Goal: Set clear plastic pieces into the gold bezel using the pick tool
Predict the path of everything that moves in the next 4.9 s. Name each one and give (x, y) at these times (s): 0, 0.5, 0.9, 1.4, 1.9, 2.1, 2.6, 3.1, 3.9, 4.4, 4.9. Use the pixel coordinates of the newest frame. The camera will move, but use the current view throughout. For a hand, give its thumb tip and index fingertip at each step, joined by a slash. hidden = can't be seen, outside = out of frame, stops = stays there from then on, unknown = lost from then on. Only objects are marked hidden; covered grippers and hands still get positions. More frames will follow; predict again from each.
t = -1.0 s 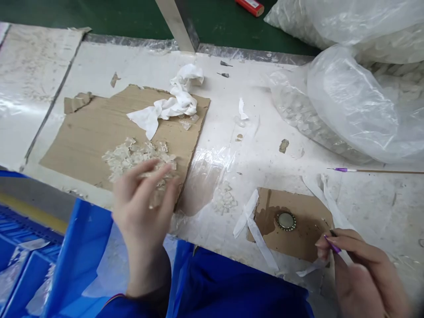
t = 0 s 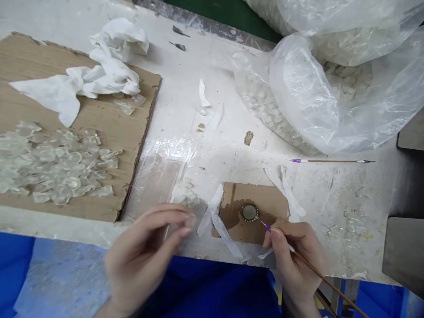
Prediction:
wooden pick tool with purple tip: (309, 265) (325, 299) (319, 301) (314, 299) (303, 272) (304, 273) (321, 300) (316, 297) outside (301, 277) (287, 279)
clear plastic piece: (190, 223) (244, 267) (245, 273) (245, 269) (239, 266) (240, 268) (243, 272) (245, 265) (226, 261) (246, 273) (238, 268)
left hand: (190, 219)/(190, 221) (246, 271)/(236, 278) (248, 274)/(233, 286) (245, 270)/(246, 277) (240, 269)/(249, 266) (242, 267)/(252, 264) (247, 272)/(247, 273) (251, 279)/(255, 270) (220, 261)/(225, 258) (261, 281)/(255, 273) (247, 275)/(245, 269)
right hand: (269, 225)/(269, 237) (292, 270)/(285, 287) (280, 269)/(278, 290) (274, 267)/(273, 284) (265, 223)/(265, 237) (267, 226)/(266, 241) (277, 278)/(276, 291) (272, 267)/(271, 285) (379, 241)/(365, 230) (297, 247)/(286, 238) (268, 235)/(263, 244)

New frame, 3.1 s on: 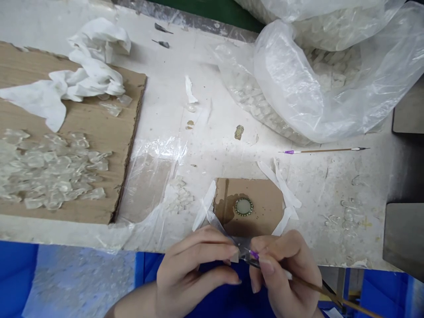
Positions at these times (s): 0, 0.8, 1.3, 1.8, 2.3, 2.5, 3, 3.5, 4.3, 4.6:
wooden pick tool with purple tip: (305, 283) (417, 311) (294, 265) (280, 268) outside outside outside (327, 314) (317, 313) (312, 312)
clear plastic piece: (235, 256) (222, 256) (236, 264) (228, 259) (235, 280) stops
left hand: (241, 269)/(245, 260) (216, 256)/(220, 252) (250, 270)/(246, 263) (236, 265)/(236, 260) (242, 293)/(250, 276) (246, 298)/(252, 277) (249, 299)/(254, 279) (246, 291)/(253, 282) (246, 287)/(255, 292) (242, 289)/(252, 292)
right hand: (261, 256)/(261, 274) (375, 225)/(360, 216) (290, 236)/(279, 227) (261, 226)/(255, 235) outside outside (290, 304)/(258, 309) (307, 299)/(280, 309) unknown

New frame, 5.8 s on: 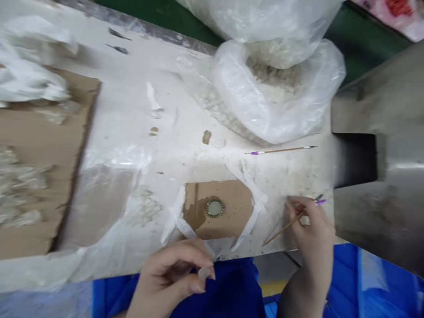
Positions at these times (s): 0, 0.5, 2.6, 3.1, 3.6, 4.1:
wooden pick tool with purple tip: (295, 219) (289, 224) hidden (252, 253) stops
clear plastic piece: (205, 274) (202, 276) (215, 298) (167, 261) (180, 242) (183, 240)
left hand: (213, 279)/(214, 268) (203, 273)/(206, 266) outside/(233, 278) (173, 267)/(182, 257) (187, 244)/(188, 236) (185, 242)/(190, 238)

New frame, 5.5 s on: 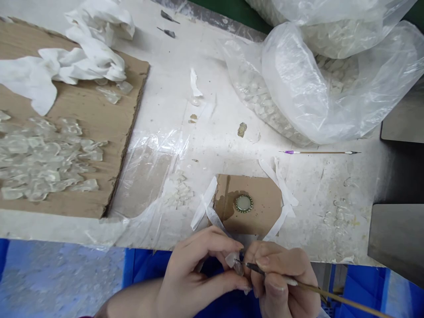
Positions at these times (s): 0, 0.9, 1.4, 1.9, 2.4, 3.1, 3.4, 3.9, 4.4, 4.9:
wooden pick tool with purple tip: (305, 286) (278, 278) (281, 276) (281, 276) (282, 275) (283, 279) stops
clear plastic piece: (233, 262) (238, 273) (241, 272) (242, 274) (243, 275) (243, 276) (241, 277) (235, 279) (243, 282) (242, 283)
left hand: (255, 282)/(247, 258) (250, 303)/(256, 262) (254, 287)/(268, 255) (249, 285)/(270, 256) (244, 282)/(264, 265) (248, 295)/(256, 271) (253, 289)/(255, 274) (252, 290)/(248, 281) (243, 284)/(251, 283) (252, 297)/(251, 280)
right hand: (273, 281)/(258, 270) (251, 275)/(238, 277) (238, 273)/(247, 286) (238, 274)/(247, 285) (238, 273)/(249, 286) (241, 277)/(251, 290) (241, 273)/(248, 285) (236, 278)/(243, 289) (239, 282)/(242, 291) (250, 289)/(246, 293)

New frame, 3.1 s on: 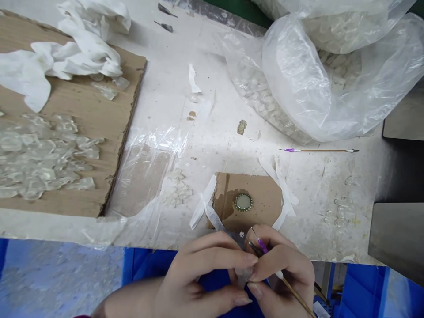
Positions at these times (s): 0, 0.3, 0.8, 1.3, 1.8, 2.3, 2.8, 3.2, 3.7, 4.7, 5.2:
wooden pick tool with purple tip: (284, 279) (281, 278) (279, 281) (279, 280) (281, 281) (282, 279) (284, 280) (281, 282) (285, 240) (283, 250) (282, 244)
clear plastic piece: (242, 276) (241, 277) (235, 279) (243, 283) (242, 283) (243, 287) (245, 281) (246, 285) hidden hidden hidden
left hand: (247, 296)/(256, 271) (253, 289)/(254, 274) (252, 291)/(248, 281) (243, 284)/(250, 283) (252, 297)/(250, 280) (239, 272)/(251, 277) (255, 295)/(257, 278) (250, 291)/(258, 282) (77, 175)/(67, 168) (155, 200)/(165, 201) (156, 197)/(166, 199)
right hand: (240, 277)/(250, 291) (240, 273)/(247, 285) (236, 278)/(243, 289) (238, 283)/(241, 291) (250, 290)/(245, 294) (252, 297)/(245, 292) (247, 279)/(246, 286) (242, 283)/(247, 295) (280, 237)/(265, 230) (255, 216)/(247, 215) (255, 216)/(248, 212)

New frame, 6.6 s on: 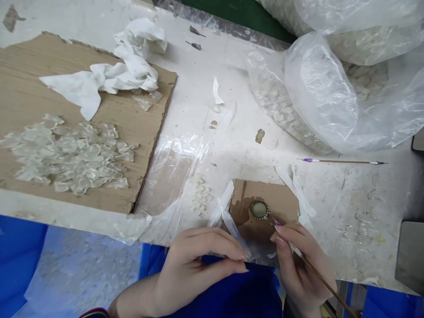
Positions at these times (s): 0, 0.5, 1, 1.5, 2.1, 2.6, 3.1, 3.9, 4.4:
wooden pick tool with purple tip: (313, 269) (329, 294) (318, 306) (313, 304) (310, 303) (297, 269) (326, 307) (298, 311) (311, 276)
clear plastic piece: (244, 261) (248, 256) (241, 264) (244, 269) (247, 265) (247, 264) (251, 270) (250, 272) (245, 265)
left hand: (252, 260)/(251, 267) (253, 261)/(260, 264) (257, 269)/(239, 283) (259, 271)/(236, 286) (253, 267)/(249, 277) (252, 268)/(255, 262) (260, 275)/(260, 269) (256, 278)/(260, 278) (253, 266)/(253, 262)
right hand: (276, 236)/(270, 233) (295, 276)/(281, 269) (285, 287)/(272, 281) (278, 291)/(267, 279) (274, 283)/(265, 275) (267, 224)/(260, 223) (291, 286)/(278, 285) (267, 295)/(261, 304) (274, 248)/(273, 246)

